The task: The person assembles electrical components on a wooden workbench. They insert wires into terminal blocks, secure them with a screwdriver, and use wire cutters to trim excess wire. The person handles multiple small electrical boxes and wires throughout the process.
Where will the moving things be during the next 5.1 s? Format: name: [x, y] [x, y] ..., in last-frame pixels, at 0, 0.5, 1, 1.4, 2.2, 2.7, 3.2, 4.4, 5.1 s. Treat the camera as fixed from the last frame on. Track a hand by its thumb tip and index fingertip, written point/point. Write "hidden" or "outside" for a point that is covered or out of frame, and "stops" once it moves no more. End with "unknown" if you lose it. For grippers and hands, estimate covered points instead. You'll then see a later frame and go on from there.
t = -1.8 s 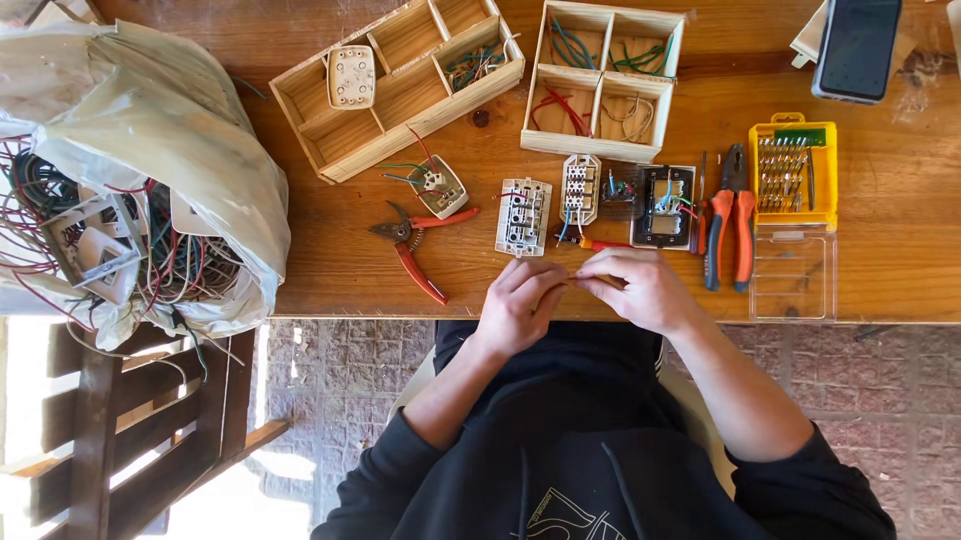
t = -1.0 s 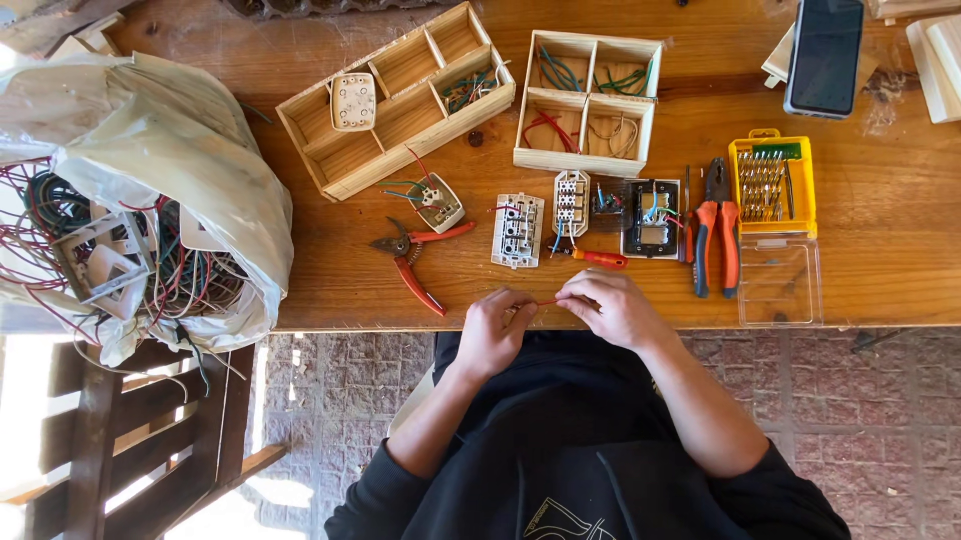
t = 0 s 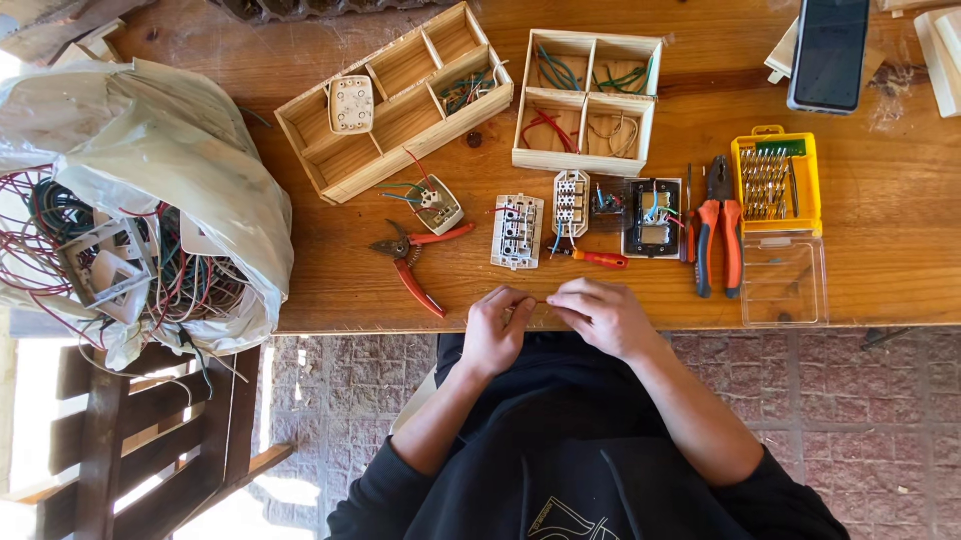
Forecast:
short red wire: [541, 301] [550, 298] [545, 292] [545, 287] [548, 286] [548, 259] [541, 255] [552, 266] [550, 267]
left hand: [529, 298]/[532, 302] [542, 296]/[548, 301] [537, 289]/[545, 295] [538, 289]/[543, 297] [536, 284]/[538, 290] [539, 257]/[539, 257] [531, 252]/[530, 252] [548, 270]/[547, 268] [542, 268]/[543, 272]
right hand: [552, 305]/[548, 300] [557, 289]/[558, 289] [550, 290]/[552, 281] [549, 288]/[550, 283] [553, 286]/[557, 287] [553, 262]/[554, 259] [553, 263]/[550, 248] [558, 265]/[560, 264] [559, 267]/[554, 263]

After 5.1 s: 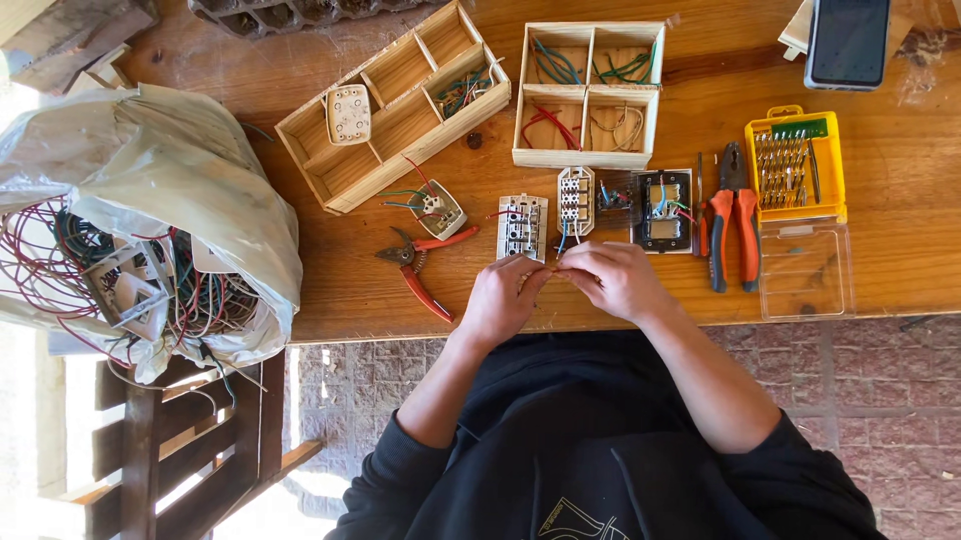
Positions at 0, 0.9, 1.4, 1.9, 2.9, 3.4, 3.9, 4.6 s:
short red wire: [554, 270] [544, 265] [549, 260] [548, 263] [538, 275] [543, 274] [545, 201] [547, 115]
left hand: [547, 271]/[547, 274] [539, 268]/[539, 268] [538, 265]/[542, 261] [541, 268]/[543, 268] [530, 276]/[529, 274] [536, 273]/[535, 271] [521, 270]/[521, 254] [511, 275]/[513, 266]
right hand: [564, 270]/[558, 266] [550, 269]/[545, 265] [559, 259]/[556, 258] [553, 265]/[557, 264] [546, 271]/[547, 271] [542, 270]/[553, 276] [574, 184]/[606, 198] [559, 117]/[570, 131]

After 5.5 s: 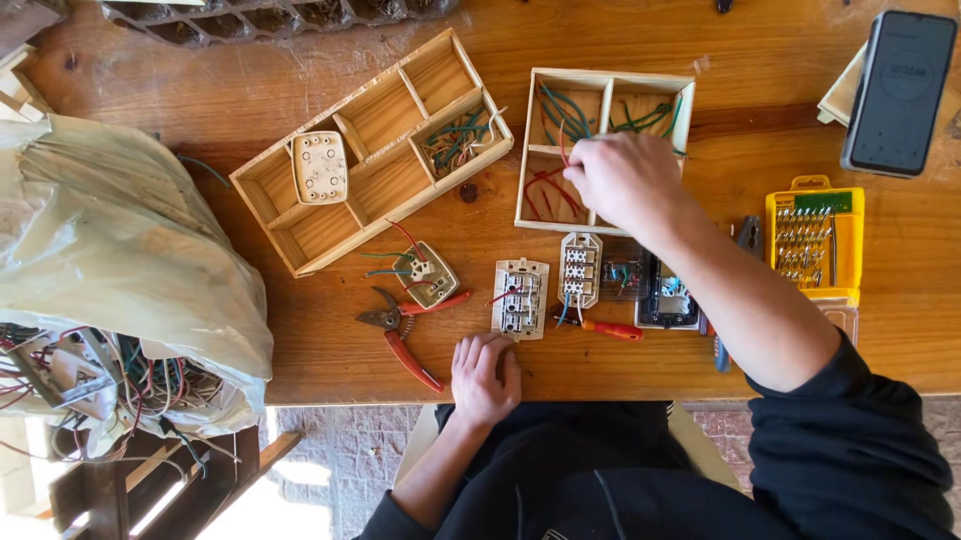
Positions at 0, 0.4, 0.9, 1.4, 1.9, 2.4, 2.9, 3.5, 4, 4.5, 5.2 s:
short red jumper wire: hidden hidden [551, 166] [529, 342] [538, 349] [533, 364] [533, 373] [537, 360] [534, 367] [535, 358] [539, 373]
long red wire: [563, 145] [561, 158] [558, 175] [555, 191] stops
left hand: [508, 354]/[511, 343] [505, 353]/[508, 342] [506, 360]/[509, 348] [519, 353]/[516, 333] [526, 353]/[516, 351] [524, 365]/[514, 363] [521, 373]/[515, 369] [525, 357]/[522, 356] [518, 365]/[515, 365] [501, 371]/[496, 364] [529, 383]/[527, 375]
right hand: [580, 168]/[582, 180] [568, 188]/[573, 195] [570, 175]/[566, 180] [560, 332]/[552, 329] [557, 347]/[557, 341] [536, 367]/[544, 357] [541, 379]/[550, 366] [548, 370]/[553, 359] [545, 376]/[554, 363] [544, 369]/[568, 360] [547, 375]/[550, 366]

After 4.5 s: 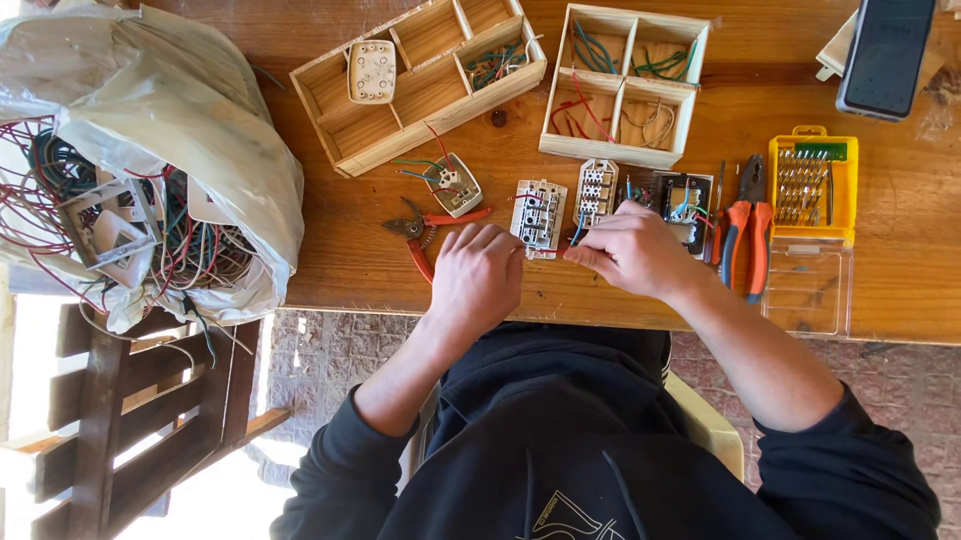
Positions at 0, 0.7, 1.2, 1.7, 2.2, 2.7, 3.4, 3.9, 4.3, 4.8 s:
left hand: [522, 253]/[517, 250] [547, 266]/[545, 263] [551, 265]/[545, 265] [547, 262]/[540, 262] [549, 272]/[538, 264] [547, 272]/[544, 269] [539, 267]/[531, 266] [533, 259]/[529, 260] [530, 262]/[528, 261] [526, 267]/[521, 265]
right hand: [562, 256]/[583, 258] [564, 259]/[567, 253] [557, 265]/[562, 260] stops

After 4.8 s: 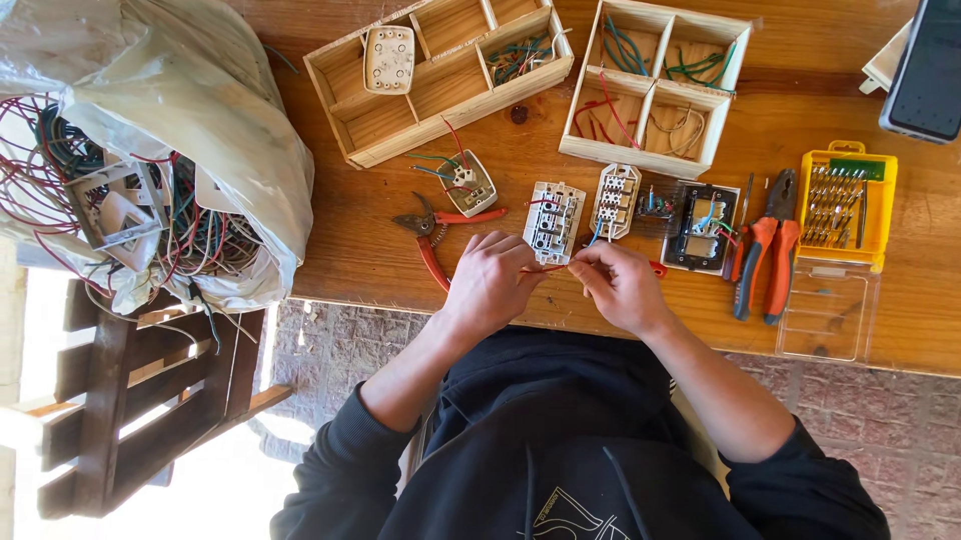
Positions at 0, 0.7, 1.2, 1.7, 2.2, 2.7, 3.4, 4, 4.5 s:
short red jumper wire: [553, 267] [561, 277] [613, 218] [580, 223] [559, 229] [565, 221] [556, 223] [557, 222] hidden
left hand: [539, 275]/[533, 273] [543, 274]/[537, 280] [540, 257]/[530, 219] [552, 258]/[539, 228] stops
right hand: [569, 266]/[571, 269] [547, 288]/[542, 284] [608, 225]/[610, 219] [569, 225]/[564, 218] [561, 229]/[554, 226] [568, 222]/[567, 219] [564, 227]/[564, 222] [564, 225]/[563, 223] [573, 248]/[583, 224]

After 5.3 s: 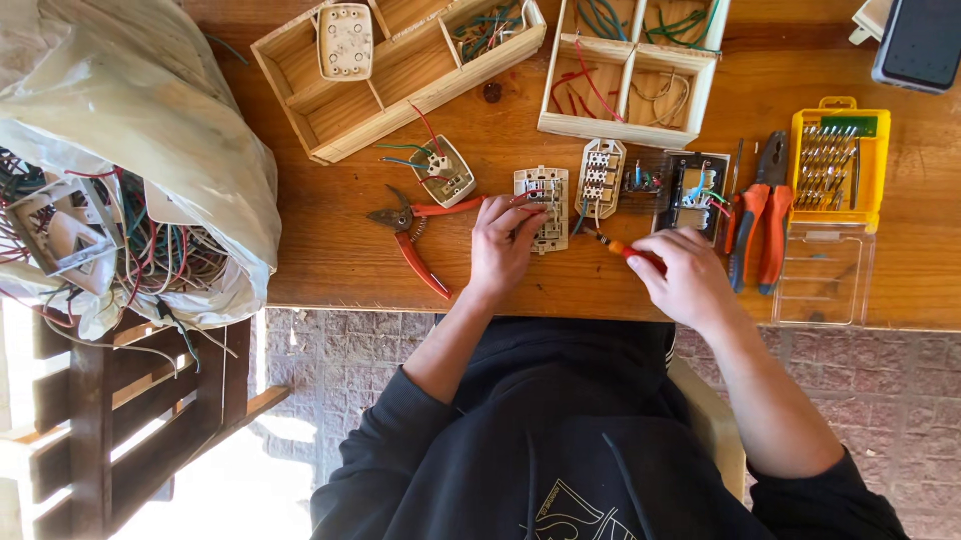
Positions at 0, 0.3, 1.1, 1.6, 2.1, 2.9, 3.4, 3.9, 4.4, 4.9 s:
red-handled screwdriver: [620, 249] [610, 232] [592, 219] [596, 222] [592, 222] [585, 225] [583, 229] [581, 230] [596, 231] [589, 235]
right hand: [636, 257]/[634, 250] [623, 241]/[621, 228] [600, 226]/[600, 213] [602, 234]/[604, 217] [607, 222]/[605, 214] [599, 222]/[602, 229] [593, 230]/[597, 236] [587, 232]/[591, 243] [586, 237]/[595, 230] [584, 253]/[597, 236]

